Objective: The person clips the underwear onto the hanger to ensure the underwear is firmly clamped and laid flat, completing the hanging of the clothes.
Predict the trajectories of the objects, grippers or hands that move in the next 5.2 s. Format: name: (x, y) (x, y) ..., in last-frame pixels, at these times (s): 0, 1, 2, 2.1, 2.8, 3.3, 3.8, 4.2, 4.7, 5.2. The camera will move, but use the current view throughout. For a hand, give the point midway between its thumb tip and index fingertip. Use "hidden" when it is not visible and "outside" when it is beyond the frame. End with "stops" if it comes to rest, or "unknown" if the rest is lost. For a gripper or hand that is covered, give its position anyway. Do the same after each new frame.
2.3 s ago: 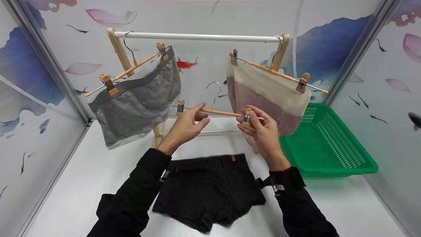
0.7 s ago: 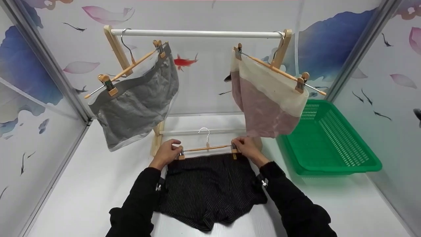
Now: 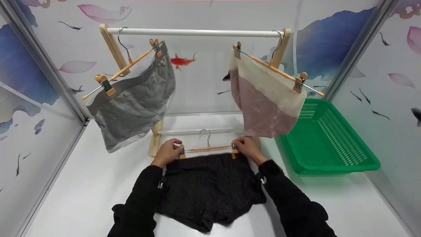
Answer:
black striped boxer shorts: (209, 189) (209, 189) (199, 189) (199, 189) (200, 189) (199, 188) (200, 188) (207, 188) (207, 188) (215, 189)
left hand: (186, 146) (173, 159) (179, 156) (180, 155) (185, 151) (185, 148) (182, 147) (179, 144) (218, 138) (235, 145)
right hand: (237, 145) (189, 146) (185, 145) (185, 142) (187, 139) (186, 138) (184, 140) (207, 134) (243, 147) (243, 159)

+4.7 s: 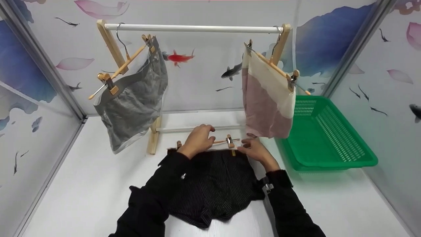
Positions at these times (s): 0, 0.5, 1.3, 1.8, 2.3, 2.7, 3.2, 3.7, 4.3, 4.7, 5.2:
black striped boxer shorts: (209, 184) (215, 185) (219, 182) (219, 182) (219, 183) (219, 183) (218, 182) (217, 182) (216, 182) (216, 183) (213, 184)
left hand: (217, 135) (234, 142) (235, 138) (235, 141) (234, 142) (233, 140) (234, 139) (235, 137) (235, 133) (237, 139) (235, 139)
right hand: (242, 144) (242, 156) (242, 149) (243, 149) (241, 149) (241, 149) (241, 148) (240, 146) (240, 146) (240, 144) (242, 142)

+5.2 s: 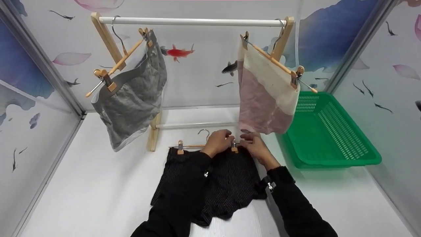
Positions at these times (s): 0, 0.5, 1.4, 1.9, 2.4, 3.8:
black striped boxer shorts: (212, 182) (211, 183) (210, 184) (211, 184) (209, 177) (204, 104)
wooden clip hanger: (207, 145) (207, 146) (208, 146) (205, 147) (202, 138) (207, 56)
left hand: (235, 136) (218, 142) (202, 149) (201, 148) (193, 136) (206, 54)
right hand: (243, 139) (231, 146) (231, 151) (233, 146) (234, 145) (220, 75)

